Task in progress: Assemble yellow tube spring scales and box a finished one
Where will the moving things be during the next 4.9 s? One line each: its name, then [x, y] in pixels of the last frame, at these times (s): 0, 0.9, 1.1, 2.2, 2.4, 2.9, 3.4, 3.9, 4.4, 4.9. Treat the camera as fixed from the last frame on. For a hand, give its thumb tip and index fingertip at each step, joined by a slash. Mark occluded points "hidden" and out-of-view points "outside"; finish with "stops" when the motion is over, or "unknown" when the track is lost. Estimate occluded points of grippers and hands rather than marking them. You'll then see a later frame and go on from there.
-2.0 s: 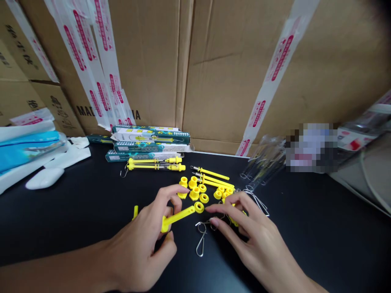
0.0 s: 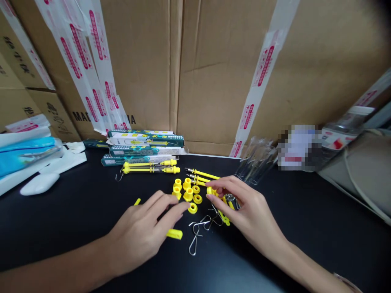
yellow rod with metal spring: [172, 234] [174, 201] [173, 201] [167, 197] [166, 195] [168, 198] [168, 218] [166, 203] [170, 217] [123, 207]
flat yellow slotted hanger piece: [137, 202] [142, 189] hidden hidden hidden hidden hidden hidden hidden [151, 255]
yellow plastic ring: [192, 208] [192, 208] [192, 208] [192, 208] [192, 208] [192, 208] [176, 209] [178, 202] stops
yellow plastic ring: [197, 199] [197, 199] [197, 199] [197, 199] [183, 196] [180, 193] stops
yellow plastic ring: [195, 189] [195, 189] [195, 189] [195, 189] [195, 189] [188, 185] [188, 196] stops
yellow plastic ring: [211, 191] [203, 191] [203, 191] [192, 196] [188, 191] [183, 186] stops
yellow flanged end cap: [188, 195] hidden hidden hidden hidden hidden hidden [170, 195] stops
left hand: [168, 210]/[186, 207] [171, 194]/[182, 194] [169, 194]/[180, 194] [158, 192]/[174, 182] [158, 190]/[170, 179] [159, 193]/[175, 175] [168, 212]/[167, 216] [179, 210]/[172, 182] [176, 208]/[175, 186] [155, 189]/[146, 192]
right hand: [210, 193]/[206, 190] [205, 190]/[204, 189] [205, 192]/[201, 189] [197, 206]/[190, 210] [198, 207]/[186, 204] [206, 198]/[189, 185] [204, 204]/[187, 194] [204, 204]/[186, 194] [186, 229]/[183, 204] outside/[170, 231]

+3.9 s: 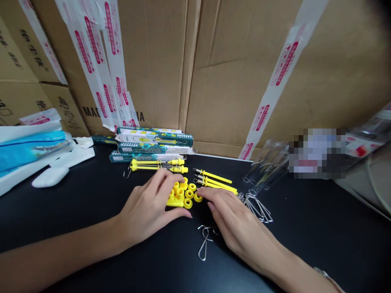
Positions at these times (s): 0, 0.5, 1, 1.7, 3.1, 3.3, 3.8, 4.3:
yellow rod with metal spring: [174, 203] [179, 219] [135, 207] [152, 226] [161, 223] [163, 218] [161, 218] [164, 220]
flat yellow slotted hanger piece: hidden hidden [166, 261] [169, 257] [211, 225] [215, 228] [216, 222] [210, 227]
left hand: [187, 211]/[181, 182] [185, 209]/[185, 187] [168, 190]/[159, 192] [174, 222]/[170, 196] [203, 236]/[190, 226] [202, 231]/[199, 223] [202, 232]/[199, 228] [206, 239]/[199, 232]
right hand: [214, 207]/[196, 196] [197, 232]/[194, 206] outside/[181, 234] [166, 271]/[169, 251] [223, 228]/[215, 232] [215, 226]/[219, 235] [207, 221]/[208, 226] [216, 223]/[212, 225]

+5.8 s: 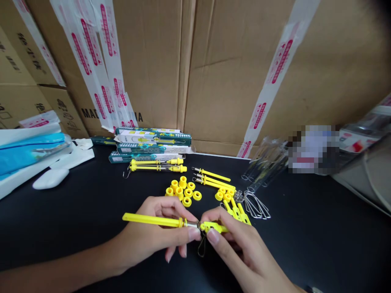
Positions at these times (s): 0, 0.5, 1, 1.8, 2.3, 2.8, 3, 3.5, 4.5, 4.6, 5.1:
yellow rod with metal spring: [159, 221] [160, 221] [161, 221] [158, 217] [153, 213] [149, 215] [148, 206] [181, 203] [194, 209] [200, 218] [211, 190]
flat yellow slotted hanger piece: [213, 228] [215, 231] [214, 230] [208, 232] [243, 193] [233, 182] [231, 187] [233, 202] [235, 214] hidden hidden
left hand: [202, 233]/[190, 228] [202, 233]/[192, 229] [204, 234]/[192, 231] [207, 225]/[205, 229] [200, 220]/[187, 229] [200, 224]/[191, 229] [199, 210]/[194, 217] [186, 203]/[186, 231] [200, 221]/[199, 246] [203, 231]/[204, 254] [201, 220]/[191, 202]
right hand: [203, 226]/[198, 237] [208, 230]/[201, 239] [212, 229]/[205, 241] [205, 229]/[208, 254] [243, 192]/[240, 214] [236, 182]/[231, 184] [232, 186]/[230, 184] [233, 202]/[229, 201] [232, 206]/[228, 196] [229, 214]/[219, 192] [229, 189]/[223, 193]

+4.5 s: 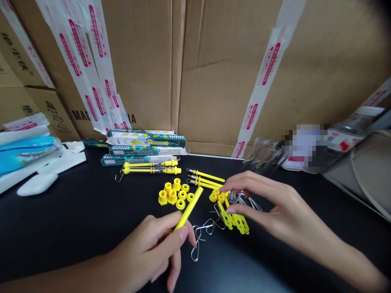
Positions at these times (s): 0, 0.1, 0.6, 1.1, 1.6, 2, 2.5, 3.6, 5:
yellow rod with metal spring: [187, 212] [193, 221] [204, 192] [207, 182] stops
metal wire hook: [207, 225] [207, 225] [207, 225] [207, 225] [200, 224] [201, 232] [193, 234] [200, 236] [195, 232]
metal wire hook: [196, 246] [196, 246] [196, 246] [196, 246] [195, 246] [194, 246] [192, 247] [194, 257] [192, 233]
left hand: [193, 224]/[192, 250] [196, 234]/[197, 258] [194, 223]/[185, 205] [195, 258]/[212, 245] [196, 259]/[202, 246] [194, 260]/[201, 252] [198, 256]/[196, 234] [183, 243]/[185, 249] [186, 236]/[196, 230]
right hand: [225, 208]/[221, 198] [221, 216]/[210, 194] [222, 191]/[217, 194] [218, 176]/[213, 178] [224, 205]/[207, 209] [218, 224]/[202, 224] [200, 241]/[189, 218] [217, 215]/[212, 229] [208, 231]/[194, 233]

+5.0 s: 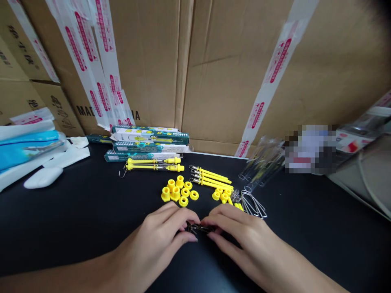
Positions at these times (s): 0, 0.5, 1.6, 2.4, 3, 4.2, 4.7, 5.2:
metal wire hook: [199, 229] [206, 217] [201, 221] stops
metal wire hook: [195, 230] [204, 218] [199, 222] stops
yellow tube spring scale: [155, 167] [155, 167] [157, 164] [177, 216] [175, 232] [175, 220] stops
small yellow adjusting nut: [182, 168] [182, 168] [183, 165] [219, 219] [221, 240] [218, 220] [217, 222] [220, 228]
left hand: [189, 232]/[200, 227] [194, 233]/[206, 232] [153, 166]/[155, 162] [176, 223]/[165, 211] [171, 239]/[159, 228] [169, 228]/[165, 217] [170, 229]/[170, 212] [169, 225]/[169, 210]
right hand: [211, 228]/[197, 230] [215, 222]/[201, 207] [210, 224]/[197, 215] [211, 213]/[219, 227] [218, 229]/[216, 236] [211, 224]/[208, 207] [216, 221]/[217, 227] [214, 225]/[216, 230]

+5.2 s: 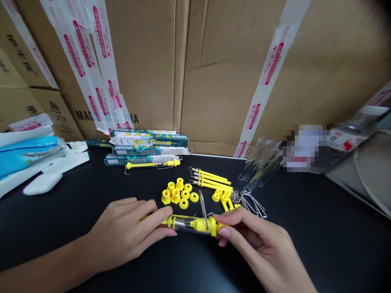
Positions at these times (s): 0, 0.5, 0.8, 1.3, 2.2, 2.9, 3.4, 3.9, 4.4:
yellow tube spring scale: [176, 222] [174, 219] [174, 216] [174, 220] [174, 216] [174, 218] [176, 228] [174, 238] [177, 241]
small yellow adjusting nut: [221, 230] [222, 222] [219, 219] [221, 223] [224, 215] [219, 204] stops
left hand: [170, 228]/[169, 213] [168, 227]/[166, 212] [171, 226]/[166, 211] [170, 227]/[165, 214] [170, 222]/[165, 213] [173, 226]/[166, 212] [171, 235]/[169, 221] [176, 247]/[173, 227] [177, 249]/[175, 232]
right hand: [214, 226]/[216, 232] [220, 221]/[221, 217] [210, 231]/[208, 216] [211, 232]/[213, 226] [218, 216]/[222, 207] [221, 219]/[216, 206] [204, 245]/[203, 227] [212, 231]/[205, 240] [207, 238]/[203, 249]

